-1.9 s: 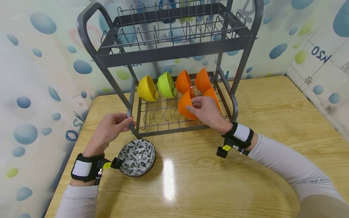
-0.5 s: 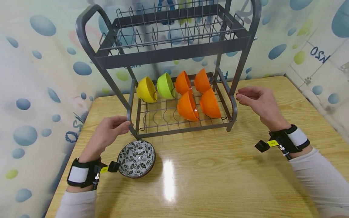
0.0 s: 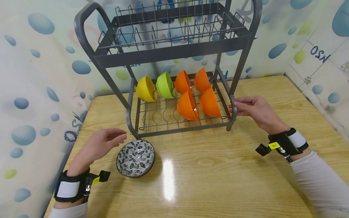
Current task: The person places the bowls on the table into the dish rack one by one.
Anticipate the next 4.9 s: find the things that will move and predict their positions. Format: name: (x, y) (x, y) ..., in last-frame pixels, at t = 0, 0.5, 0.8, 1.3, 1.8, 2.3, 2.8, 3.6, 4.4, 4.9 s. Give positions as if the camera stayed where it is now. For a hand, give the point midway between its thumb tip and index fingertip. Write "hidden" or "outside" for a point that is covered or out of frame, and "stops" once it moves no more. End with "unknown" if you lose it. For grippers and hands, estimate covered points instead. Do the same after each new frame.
pink bowl with floral interior: (136, 158) (136, 158) (136, 158) (135, 158) (135, 157) (135, 157) (137, 156) (151, 153) (166, 154) (168, 152)
left hand: (123, 134) (126, 143) (128, 146) (127, 148) (126, 145) (126, 142) (127, 140) (142, 135) (160, 135) (161, 135)

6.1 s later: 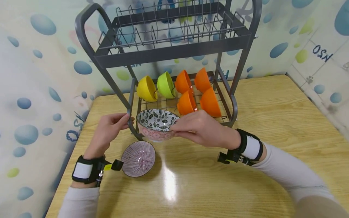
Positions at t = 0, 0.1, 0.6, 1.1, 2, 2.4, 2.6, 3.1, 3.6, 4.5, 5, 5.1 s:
pink bowl with floral interior: (158, 125) (157, 121) (160, 98) (164, 101) (165, 107) (165, 108) (164, 107) (164, 107) (164, 108) (165, 108) stops
right hand: (170, 135) (169, 128) (165, 101) (167, 97) (165, 102) (163, 103) (161, 104) (160, 104) (158, 104) (164, 102) (186, 125) (190, 128)

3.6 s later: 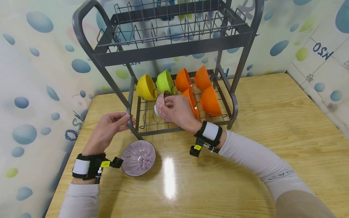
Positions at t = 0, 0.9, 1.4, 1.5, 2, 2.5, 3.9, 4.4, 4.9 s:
purple striped bowl: (139, 158) (139, 158) (139, 158) (139, 158) (139, 158) (139, 158) (138, 155) (144, 156) (153, 157)
left hand: (128, 117) (128, 117) (128, 117) (128, 117) (126, 117) (124, 139) (128, 151) (134, 150) (143, 150)
right hand: (158, 103) (164, 101) (186, 124) (190, 127) (199, 126) (200, 124) (200, 125) (200, 125) (183, 146)

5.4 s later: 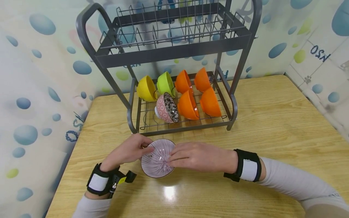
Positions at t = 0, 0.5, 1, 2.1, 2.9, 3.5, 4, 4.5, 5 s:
purple striped bowl: (159, 158) (159, 159) (152, 154) (142, 107) (144, 108) stops
left hand: (150, 151) (151, 151) (116, 103) (113, 79) stops
right hand: (172, 165) (171, 163) (163, 158) (149, 109) (148, 105) (146, 109) (143, 110) (140, 111) (140, 112)

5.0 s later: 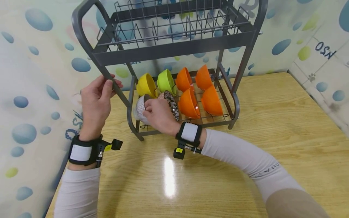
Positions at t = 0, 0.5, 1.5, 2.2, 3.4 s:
left hand: (112, 77) (112, 77) (112, 77) (106, 77) (161, 91)
right hand: (139, 111) (138, 111) (137, 111) (145, 98) (186, 90)

